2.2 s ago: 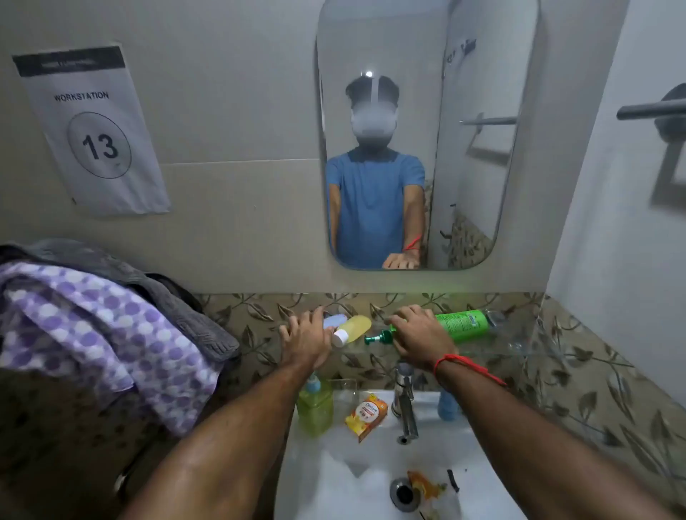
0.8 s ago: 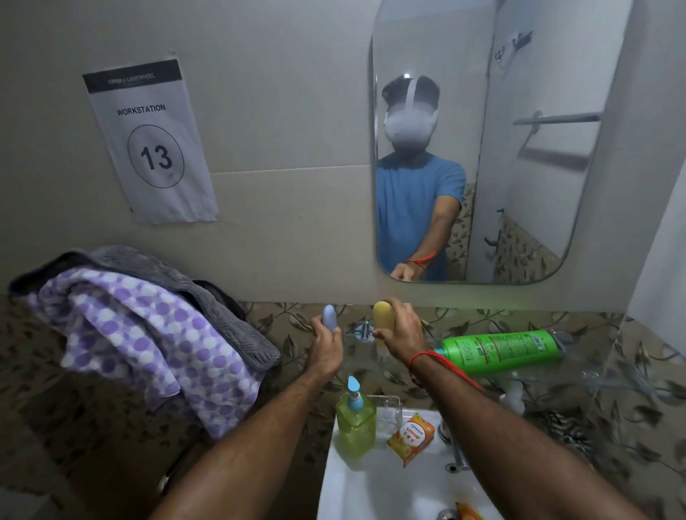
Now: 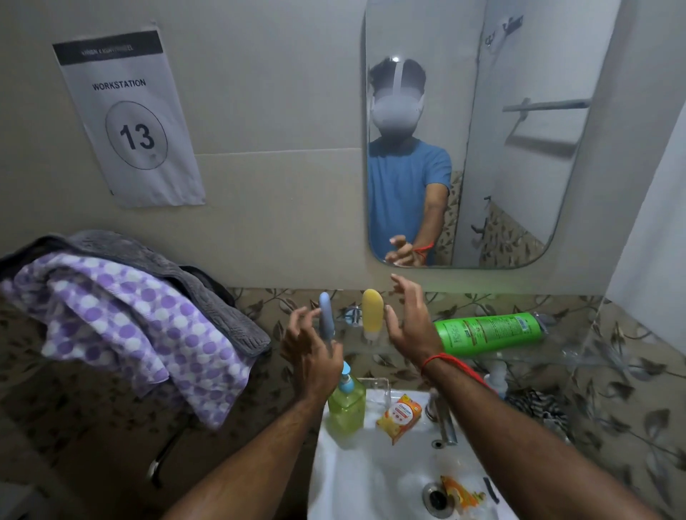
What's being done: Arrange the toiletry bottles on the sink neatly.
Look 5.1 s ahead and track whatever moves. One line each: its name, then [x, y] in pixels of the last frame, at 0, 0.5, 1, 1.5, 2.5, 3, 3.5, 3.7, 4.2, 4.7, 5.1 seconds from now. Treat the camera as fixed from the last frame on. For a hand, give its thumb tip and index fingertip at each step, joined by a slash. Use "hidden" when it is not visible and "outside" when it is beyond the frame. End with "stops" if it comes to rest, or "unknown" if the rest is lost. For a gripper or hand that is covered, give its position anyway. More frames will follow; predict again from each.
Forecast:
tall green pump bottle: [480, 333] [483, 338] [451, 285] [438, 288] stops
yellow-green soap dispenser with blue pump: [346, 405] [346, 405] [346, 405] [346, 405] [346, 405] [339, 393] [379, 396] [450, 381] [504, 310] [484, 315] [484, 315]
left hand: [337, 346]/[317, 312] [418, 354]/[423, 330] [425, 331]/[421, 298] [396, 357]/[398, 337] [328, 421]/[312, 396] [317, 430]/[309, 395] [378, 424]/[352, 386] [443, 410]/[418, 366] [450, 398]/[459, 386] [410, 404]/[422, 396] [444, 406]/[454, 395]
right hand: [390, 310]/[395, 276] [476, 364]/[457, 320] [435, 299]/[440, 273] [419, 297]/[435, 274] [383, 412]/[385, 389] [332, 404]/[354, 377] [370, 407]/[391, 364] [437, 385]/[460, 359] [485, 303]/[517, 295] [501, 314]/[525, 311] [499, 404]/[511, 393]

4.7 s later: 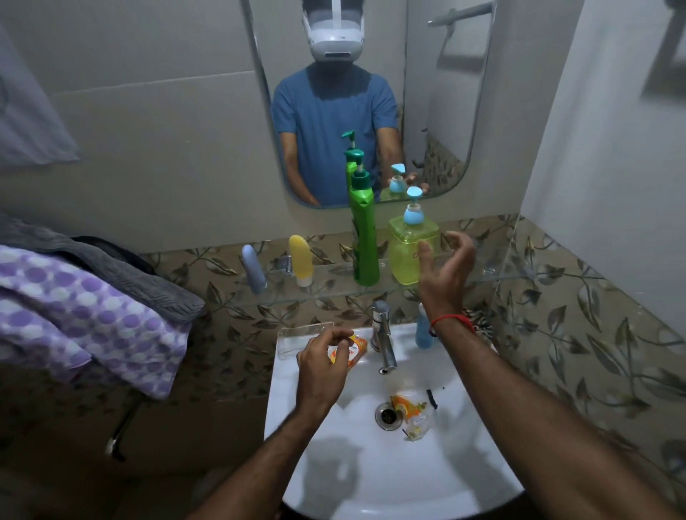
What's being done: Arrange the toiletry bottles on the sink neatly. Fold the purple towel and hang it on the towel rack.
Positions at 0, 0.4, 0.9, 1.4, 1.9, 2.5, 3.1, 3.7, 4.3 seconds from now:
blue bottle with white pump: [423, 327] [423, 327] [432, 318] [488, 272] [458, 233] [456, 228] hidden hidden hidden
left hand: [344, 343]/[353, 333] [376, 338]/[384, 328] [367, 339]/[374, 332] [399, 344]/[408, 339] [350, 349]/[358, 343] [317, 344]/[328, 343] [238, 357]/[252, 355] [20, 340]/[37, 331] [7, 311]/outside
right hand: [422, 244]/[445, 238] [431, 327]/[442, 316] [422, 327]/[437, 312] [470, 279]/[499, 255] [451, 241]/[473, 222] [471, 252]/[478, 237] [317, 344]/[296, 331] [131, 267]/[164, 289] [55, 259]/[70, 216]

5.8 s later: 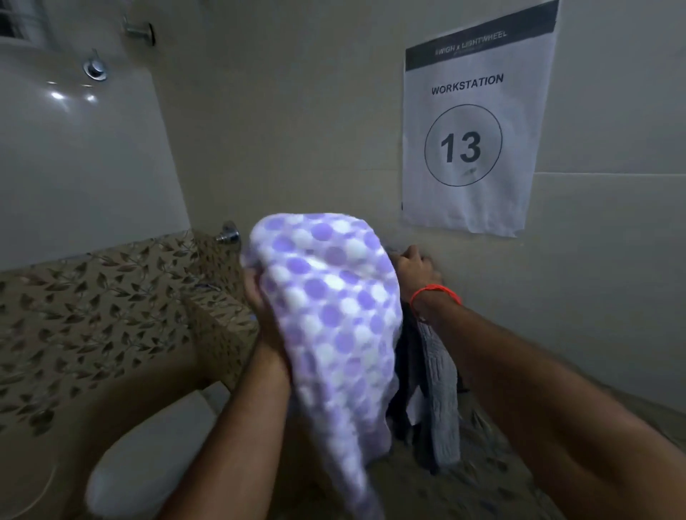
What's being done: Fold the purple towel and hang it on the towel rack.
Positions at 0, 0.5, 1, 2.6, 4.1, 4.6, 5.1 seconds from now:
purple polka-dot towel: hidden hidden [392, 471] outside outside outside outside

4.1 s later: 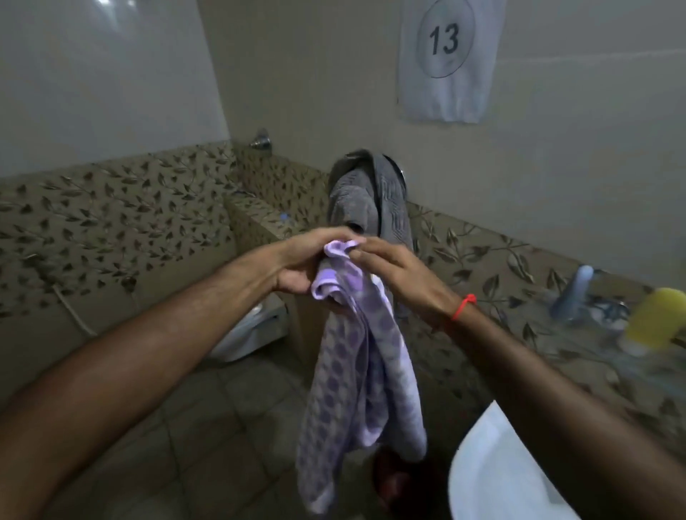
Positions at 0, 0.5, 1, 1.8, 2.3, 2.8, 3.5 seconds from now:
purple polka-dot towel: [359, 365] [345, 350] [325, 351] [313, 287] [361, 310] [356, 383] [351, 353]
left hand: [374, 247]/[373, 265] [307, 232]/[329, 242] [270, 215]/[299, 220] [294, 151]/[337, 150] [274, 172]/[283, 165] [285, 270]/[299, 276] [263, 253]/[278, 249]
right hand: [353, 258]/[341, 265] [379, 324]/[374, 303] [394, 294]/[404, 292] [359, 234]/[339, 225] [411, 195]/[418, 179] [411, 304]/[411, 285] [408, 311]/[412, 279]

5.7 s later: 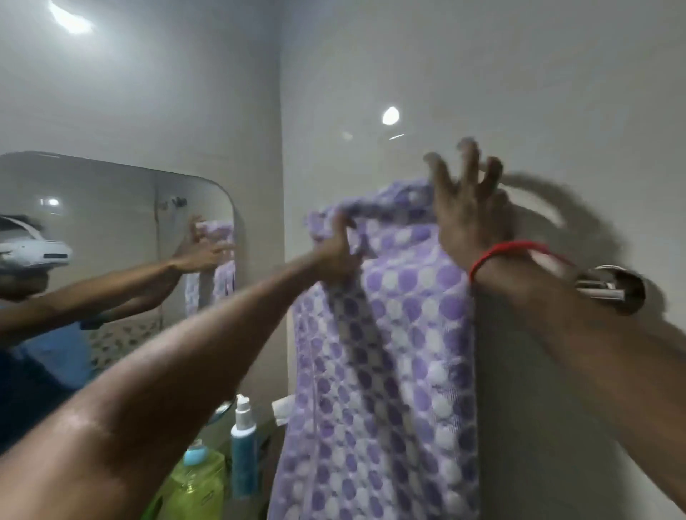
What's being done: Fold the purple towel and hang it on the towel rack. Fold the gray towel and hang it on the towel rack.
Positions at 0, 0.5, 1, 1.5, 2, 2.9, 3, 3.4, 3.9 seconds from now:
purple polka-dot towel: [386, 359] [370, 372] [371, 379] [377, 393] [372, 416] hidden hidden hidden hidden
left hand: [359, 243]/[347, 234] [377, 276]/[364, 293] [375, 276]/[361, 297] [358, 269]/[339, 283] [264, 339]/[269, 292] unknown
right hand: [453, 205]/[429, 176] [434, 255]/[430, 250] [373, 302]/[402, 316] [388, 320]/[431, 293] [321, 304]/[326, 288] outside outside unknown

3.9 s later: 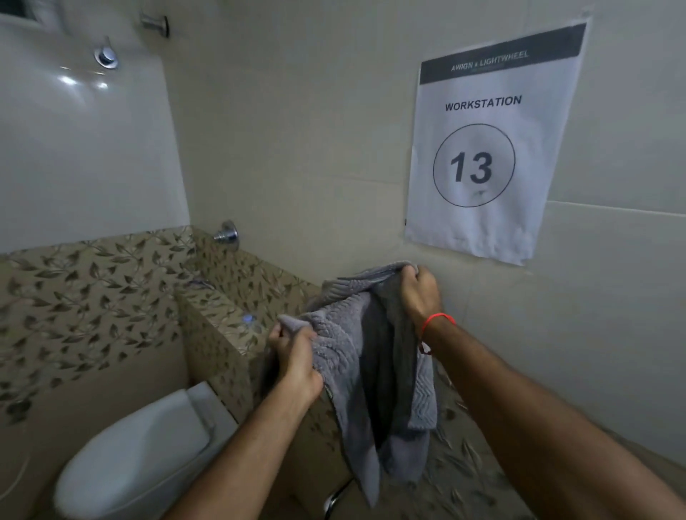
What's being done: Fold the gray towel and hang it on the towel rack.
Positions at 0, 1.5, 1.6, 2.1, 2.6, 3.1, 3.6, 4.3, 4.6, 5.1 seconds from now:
gray towel: [370, 365] hidden hidden outside hidden hidden hidden outside hidden outside
left hand: [315, 336]/[295, 316] [328, 513]/[371, 450] outside/[357, 492] outside outside [459, 517]/[448, 516] [434, 454]/[449, 430] outside outside outside
right hand: [409, 269]/[402, 279] [511, 496]/[507, 449] [524, 449]/[503, 410] [662, 425]/[611, 390] [570, 402]/[574, 390] [551, 428]/[576, 430] [513, 497]/[565, 437] [558, 450]/[555, 463] [667, 406]/[628, 398] [591, 492]/[566, 452]

